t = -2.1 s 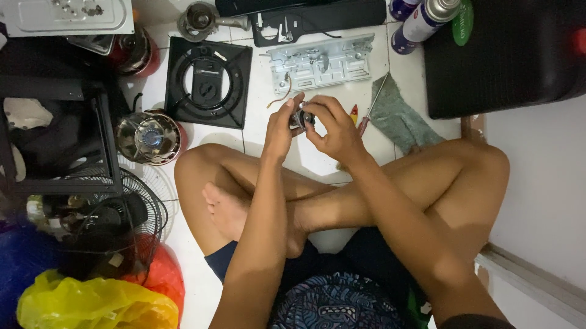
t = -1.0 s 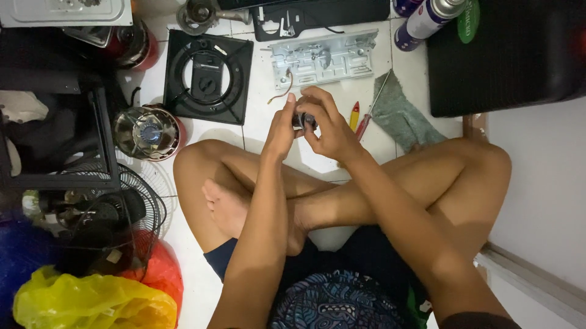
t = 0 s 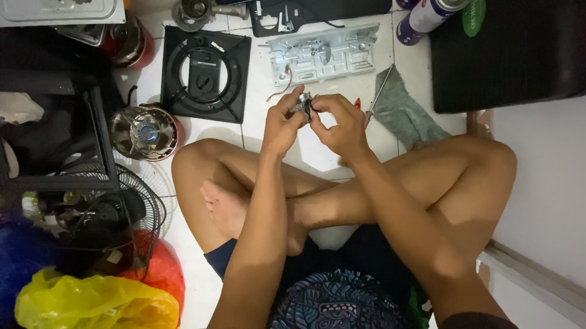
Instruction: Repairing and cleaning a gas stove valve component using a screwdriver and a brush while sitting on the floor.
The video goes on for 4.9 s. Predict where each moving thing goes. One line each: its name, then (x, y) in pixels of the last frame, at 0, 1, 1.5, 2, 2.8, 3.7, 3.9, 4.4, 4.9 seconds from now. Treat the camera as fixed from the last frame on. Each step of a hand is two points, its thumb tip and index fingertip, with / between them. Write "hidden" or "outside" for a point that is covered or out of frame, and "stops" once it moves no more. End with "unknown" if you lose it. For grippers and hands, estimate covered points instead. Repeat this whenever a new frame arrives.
silver gas valve body: (301, 105) (302, 105) (301, 103) (285, 102) (274, 109) (283, 114) stops
black round rubber diaphragm: (308, 107) (309, 106) (308, 103) (333, 105) (318, 105) stops
red-handled screwdriver: (373, 104) (373, 104) (373, 104) (373, 104) (373, 104) (349, 148) (312, 157) (304, 151) (304, 153)
left hand: (305, 119)/(302, 89) (300, 104)/(300, 87) (297, 103)/(296, 83) (271, 96)/(278, 76) (261, 98)/(278, 84) (273, 99)/(284, 93) (278, 99)/(286, 94) stops
right hand: (312, 111)/(315, 106) (317, 107)/(312, 108) (315, 108)/(310, 109) (343, 103)/(339, 105) (336, 98)/(336, 99) (353, 137)/(353, 139) (333, 162)/(335, 155) (323, 160)/(323, 155) (323, 161)/(322, 155)

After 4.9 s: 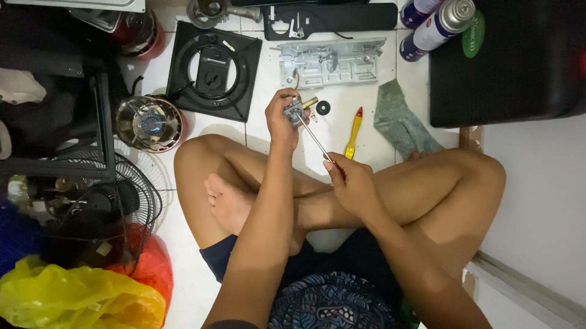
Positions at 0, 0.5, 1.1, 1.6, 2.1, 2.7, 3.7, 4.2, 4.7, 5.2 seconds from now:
red-handled screwdriver: (323, 152) (325, 149) (325, 152) (338, 152) (341, 148) (347, 141) (351, 140) stops
right hand: (329, 162)/(327, 156) (331, 163)/(328, 155) (329, 164)/(329, 156) (343, 145)/(337, 165) (347, 149)/(343, 154) (347, 144)/(356, 133) (352, 143)/(368, 141) (359, 141)/(370, 143) (357, 142)/(368, 139) (357, 143)/(368, 138)

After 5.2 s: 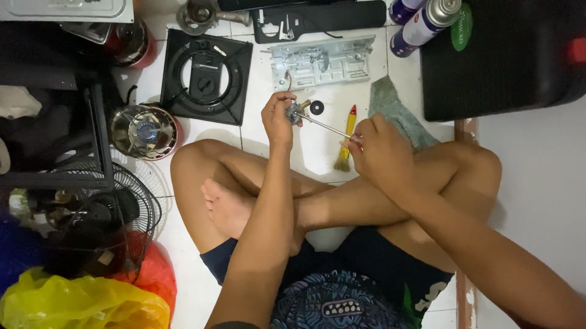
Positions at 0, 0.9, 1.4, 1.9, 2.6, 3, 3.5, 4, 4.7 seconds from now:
red-handled screwdriver: (342, 134) (347, 137) (337, 148) (337, 147) (338, 135) stops
left hand: (287, 100)/(294, 98) (287, 90)/(299, 98) (283, 90)/(295, 97) (285, 90)/(298, 99) (279, 91)/(295, 97) stops
right hand: (350, 141)/(360, 136) (353, 147)/(364, 139) (341, 154)/(347, 150) (346, 146)/(346, 166) (342, 142)/(353, 137) (343, 142)/(356, 139) (349, 144)/(362, 138) (348, 148)/(359, 142) (346, 150)/(356, 140)

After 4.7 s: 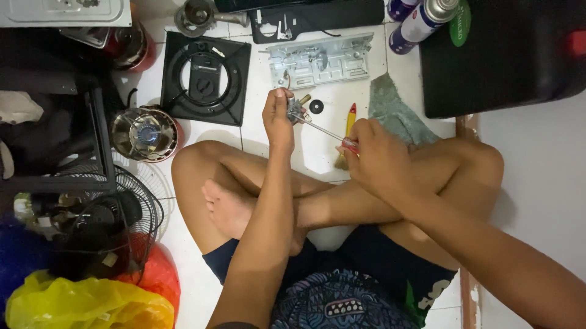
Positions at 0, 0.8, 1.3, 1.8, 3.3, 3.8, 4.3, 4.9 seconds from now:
red-handled screwdriver: (338, 138) (336, 135) (345, 129) (347, 134) (376, 122) stops
left hand: (274, 90)/(291, 97) (273, 90)/(288, 95) (290, 94)/(300, 97) (295, 95)/(301, 97) (303, 107)/(305, 105) (323, 121)/(321, 118) (278, 95)/(293, 100) (285, 97)/(297, 101)
right hand: (344, 150)/(354, 139) (342, 137)/(351, 141) (354, 130)/(356, 136) (351, 136)/(358, 138) (328, 113)/(320, 116) (325, 113)/(320, 114) (327, 119)/(322, 117) (302, 122)/(295, 111)

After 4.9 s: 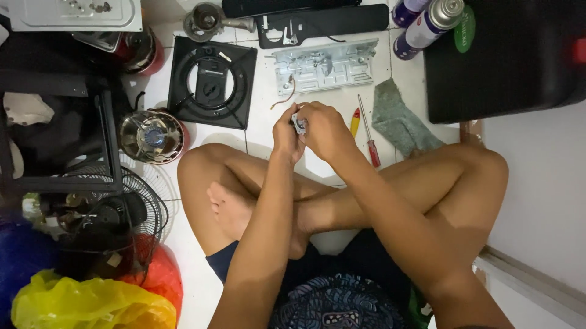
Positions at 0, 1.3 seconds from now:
silver gas valve body: (299, 123) (332, 100)
left hand: (291, 104)/(302, 109) (278, 104)/(289, 110)
right hand: (307, 130)/(300, 119) (340, 109)/(336, 91)

